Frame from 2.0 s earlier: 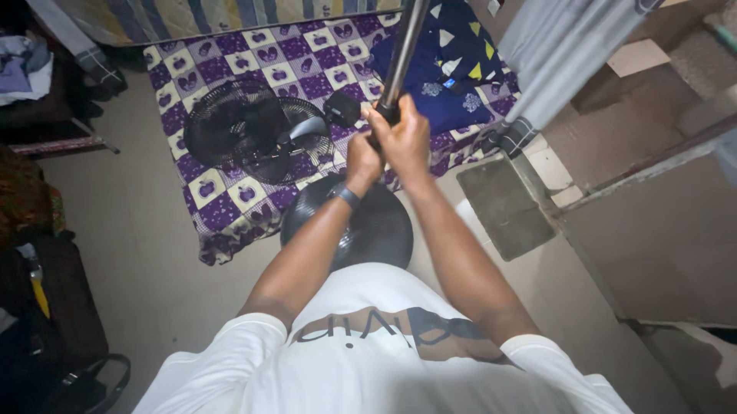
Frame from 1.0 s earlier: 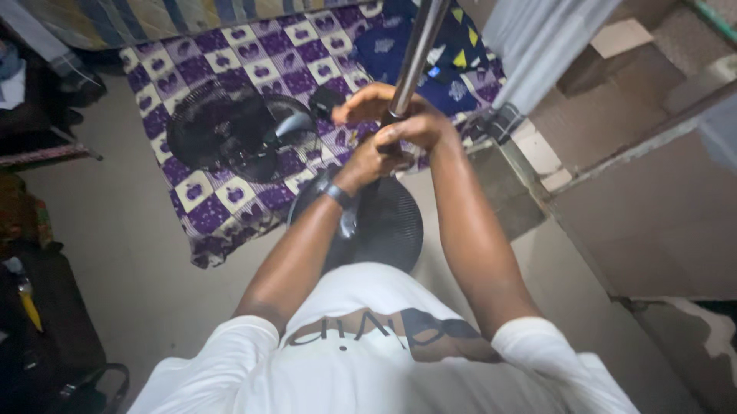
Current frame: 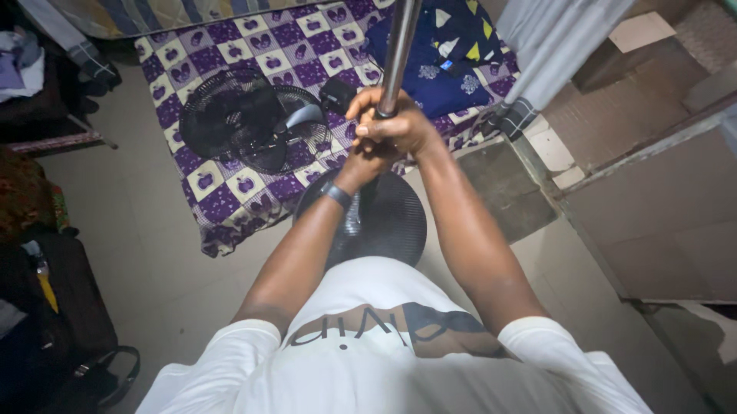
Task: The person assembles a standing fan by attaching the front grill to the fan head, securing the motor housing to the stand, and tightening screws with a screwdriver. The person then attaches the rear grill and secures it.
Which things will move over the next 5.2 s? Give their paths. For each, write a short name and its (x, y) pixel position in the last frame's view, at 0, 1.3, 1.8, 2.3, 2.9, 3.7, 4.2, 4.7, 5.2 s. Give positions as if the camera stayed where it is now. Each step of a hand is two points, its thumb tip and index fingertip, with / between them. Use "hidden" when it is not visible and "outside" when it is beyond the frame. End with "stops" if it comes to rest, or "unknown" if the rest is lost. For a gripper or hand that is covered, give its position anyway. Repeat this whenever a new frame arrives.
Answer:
fan stand with round black base and metal pole: (366, 193) (370, 210) (377, 216) (389, 229) (386, 231) (379, 231) stops
left hand: (396, 148)/(388, 138) (400, 161)/(396, 160) (410, 189)/(399, 178) (380, 195)/(370, 187) (372, 203)/(364, 198) (361, 190)/(353, 184) (280, 198)/(280, 183) (252, 193)/(255, 173) (285, 131)/(286, 110)
right hand: (362, 130)/(351, 111) (375, 135)/(381, 128) (402, 125)/(405, 138) (392, 164)/(392, 174) (396, 184)/(395, 187) (392, 186)/(391, 187) (331, 179)/(329, 180) (298, 174)/(295, 173) (334, 134)/(327, 135)

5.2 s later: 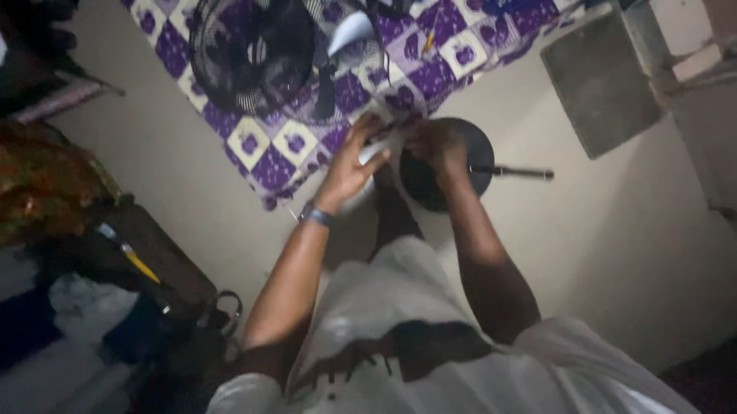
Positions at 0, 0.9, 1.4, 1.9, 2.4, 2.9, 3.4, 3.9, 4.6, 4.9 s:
black fan motor housing: (391, 6) outside outside (382, 20) (432, 87) (418, 89) (405, 128) (419, 129) (348, 91) (343, 84)
left hand: (385, 154)/(381, 122) (379, 51)/(372, 42) (375, 71)/(377, 63) (380, 76)/(383, 76) (390, 78)/(386, 67) (384, 88)/(375, 61) (338, 128)/(365, 79) (333, 109)/(389, 77) (248, 106)/(327, 63) (240, 97)/(318, 56)
right hand: (436, 126)/(424, 124) (390, 4)/outside (388, 11)/outside (398, 7)/outside (453, 101)/(442, 96) (441, 116)/(463, 66) (436, 195)/(450, 105) (453, 214)/(469, 119) (471, 123)/(462, 111) (403, 148)/(412, 136)

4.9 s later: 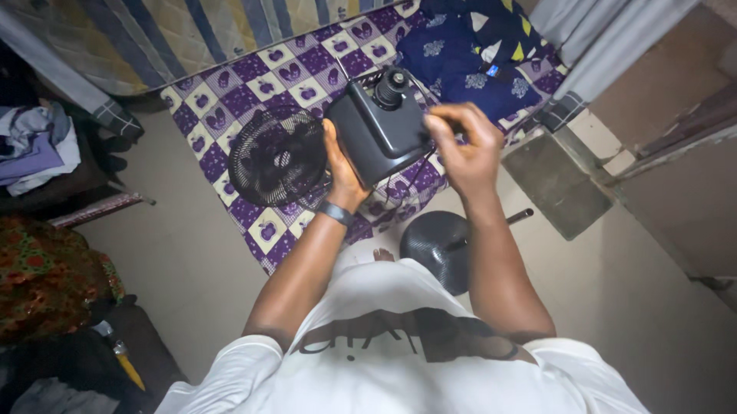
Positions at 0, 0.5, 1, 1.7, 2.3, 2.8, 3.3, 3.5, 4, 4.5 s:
black fan motor housing: (380, 127) (366, 135) (365, 157) (366, 137) (349, 102) (284, 73) (291, 62) (298, 60) (302, 57) (293, 58)
yellow-handled screwdriver: hidden hidden (424, 104) (417, 142) (418, 77) (376, 68) (386, 51) (389, 48) (390, 46) (373, 40)
left hand: (322, 124)/(366, 108) (316, 135)/(348, 123) (330, 151)/(345, 152) (342, 134)/(355, 134) (309, 101)/(331, 94) (219, 87)/(259, 55) (219, 77)/(261, 40) (229, 74)/(268, 38) (230, 70)/(272, 35) (223, 70)/(262, 37)
right hand: (435, 120)/(439, 115) (432, 105)/(427, 104) (422, 145)/(419, 154) (404, 158)/(413, 156) (422, 93)/(425, 84) (394, 93)/(403, 67) (402, 91)/(417, 60) (407, 87)/(422, 56) (405, 80)/(419, 51) (394, 73)/(402, 44)

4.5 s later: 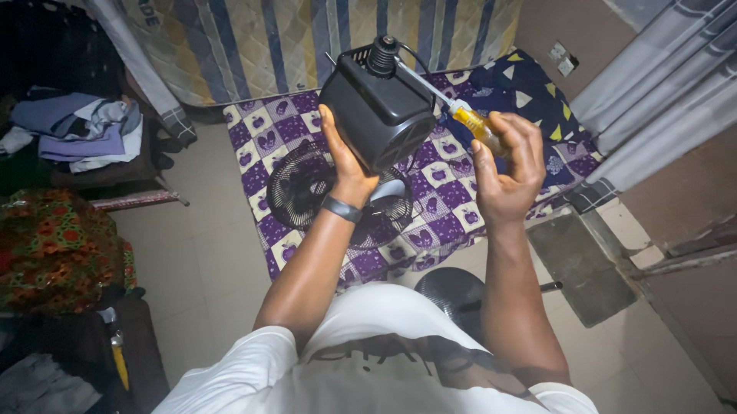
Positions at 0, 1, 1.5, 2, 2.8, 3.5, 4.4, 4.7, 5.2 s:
yellow-handled screwdriver: (458, 110) (467, 118) (464, 121) (464, 122) (462, 123) (462, 129) stops
right hand: (477, 142)/(493, 119) (484, 148)/(499, 126) (479, 155)/(495, 134) (478, 154)/(492, 133) (474, 154)/(490, 133) (475, 162)/(483, 155) (474, 164)/(491, 153) (471, 163)/(488, 152) (478, 160)/(495, 142)

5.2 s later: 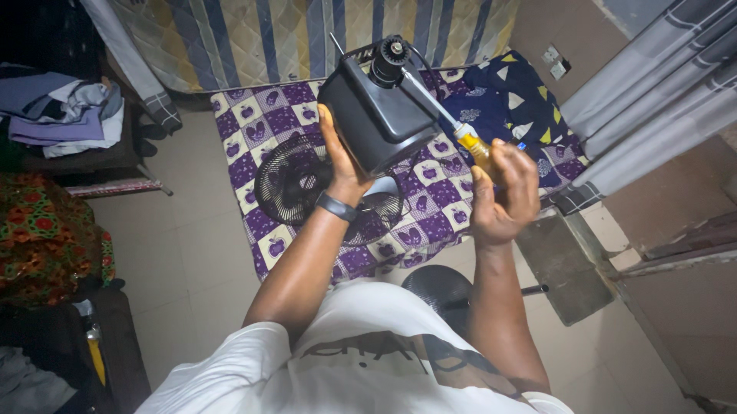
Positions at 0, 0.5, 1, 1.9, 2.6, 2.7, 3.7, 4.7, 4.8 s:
black fan motor housing: (377, 110) (366, 114) hidden hidden hidden hidden (404, 163) (531, 267) (553, 274)
yellow-handled screwdriver: (465, 135) (463, 144) (472, 161) (458, 172) (459, 170) (453, 169) (470, 164) (601, 273) (626, 282)
left hand: (316, 110)/(361, 88) (306, 128)/(341, 103) unknown
right hand: (476, 166)/(495, 149) (473, 174)/(497, 153) (484, 187)/(498, 165) (481, 184)/(455, 180) (462, 179)/(466, 169) (467, 172)/(453, 172) (453, 171)/(444, 160) (587, 255)/(569, 258) (618, 261)/(596, 265)

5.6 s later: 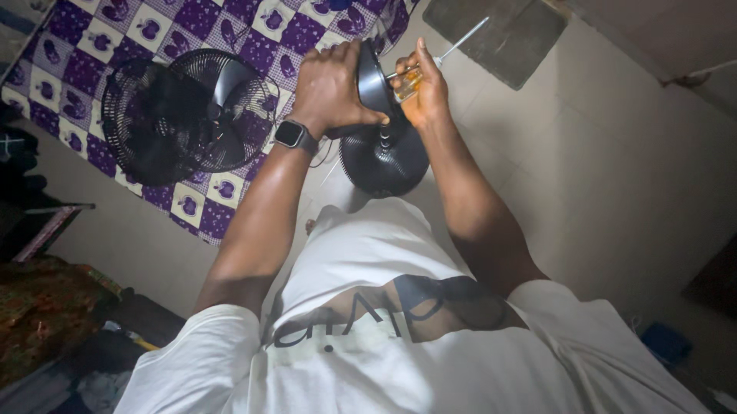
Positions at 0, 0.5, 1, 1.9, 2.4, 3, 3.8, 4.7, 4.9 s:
black fan motor housing: (359, 89) (369, 94) (373, 104) (366, 103) (366, 106) (372, 110) (374, 115) (385, 81) (385, 80)
yellow-handled screwdriver: (435, 62) (444, 72) (448, 90) (449, 102) (448, 115) (456, 130) (448, 145) (436, 51) (436, 41)
left hand: (381, 125)/(354, 37) (390, 129)/(366, 44) (390, 147)/(377, 59) (366, 111)/(345, 94) (361, 112)/(311, 82) (364, 106)/(334, 74) (404, 167)/(350, 137) (393, 90)/(374, 96) (408, 58)/(369, 66)
right hand: (425, 43)/(415, 62) (434, 51)/(425, 70) (442, 71)/(428, 91) (448, 84)/(434, 101) (440, 96)/(425, 104) (439, 123)/(434, 124) (425, 158)/(425, 142) (453, 72)/(439, 63) (452, 52)/(435, 46)

